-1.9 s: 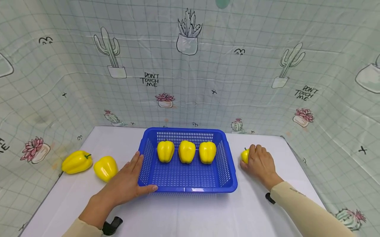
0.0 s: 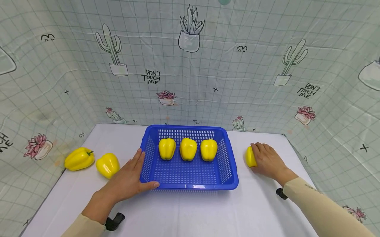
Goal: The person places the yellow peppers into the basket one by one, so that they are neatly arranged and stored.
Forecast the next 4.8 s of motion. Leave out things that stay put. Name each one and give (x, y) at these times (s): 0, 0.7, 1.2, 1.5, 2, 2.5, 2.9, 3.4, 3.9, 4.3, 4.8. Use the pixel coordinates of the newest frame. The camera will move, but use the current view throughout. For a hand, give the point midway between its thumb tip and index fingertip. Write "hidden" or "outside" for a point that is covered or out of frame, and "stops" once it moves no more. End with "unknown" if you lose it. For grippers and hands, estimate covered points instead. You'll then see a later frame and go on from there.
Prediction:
yellow bell pepper: (252, 157) (250, 156) (247, 156) (246, 154) (244, 148) (232, 140) (208, 140) (177, 155) (167, 165) (163, 167) (162, 169)
right hand: (252, 155) (250, 155) (248, 155) (248, 153) (246, 147) (234, 140) (209, 141) (179, 155) (170, 165) (166, 167) (164, 168)

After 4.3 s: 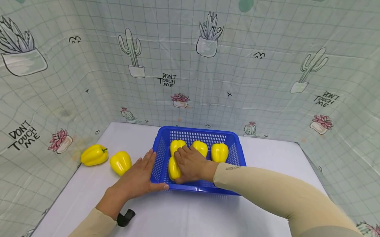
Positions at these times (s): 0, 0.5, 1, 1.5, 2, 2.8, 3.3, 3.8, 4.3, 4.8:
right hand: (177, 168) (175, 169) (175, 169) (178, 166) (188, 152) (230, 152) (239, 165) (237, 172) stops

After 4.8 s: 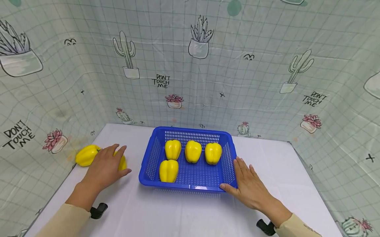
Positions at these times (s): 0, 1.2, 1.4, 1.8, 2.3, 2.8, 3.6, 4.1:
yellow bell pepper: (120, 163) (120, 162) (119, 160) (119, 157) (119, 152) (130, 143) (168, 151) (185, 160)
left hand: (131, 158) (125, 160) (123, 158) (122, 155) (122, 151) (134, 141) (173, 150) (190, 159)

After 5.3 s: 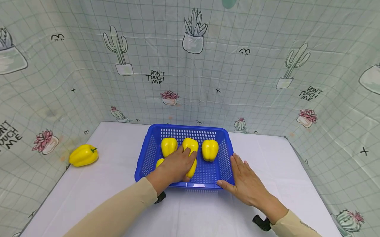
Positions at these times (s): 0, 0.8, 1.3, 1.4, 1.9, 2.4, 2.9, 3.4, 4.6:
left hand: (195, 166) (194, 167) (194, 168) (194, 168) (195, 167) (194, 163) (183, 153) (145, 140) (92, 153)

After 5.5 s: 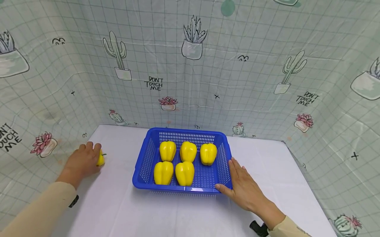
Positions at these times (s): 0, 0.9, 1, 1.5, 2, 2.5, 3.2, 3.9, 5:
yellow bell pepper: (99, 158) (120, 164) (119, 164) (117, 168) (118, 168) (119, 167) (121, 160) (135, 148) (194, 160)
left hand: (102, 158) (122, 164) (122, 164) (120, 168) (117, 168) (120, 167) (122, 159) (137, 148) (196, 159)

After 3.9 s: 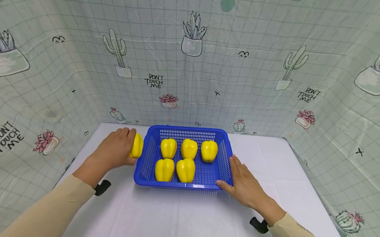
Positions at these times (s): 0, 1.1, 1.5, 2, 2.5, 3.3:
yellow bell pepper: (136, 145) (194, 157) (206, 162) (212, 167) (213, 171) (213, 171)
left hand: (137, 145) (197, 156) (208, 161) (213, 167) (216, 169) (216, 169)

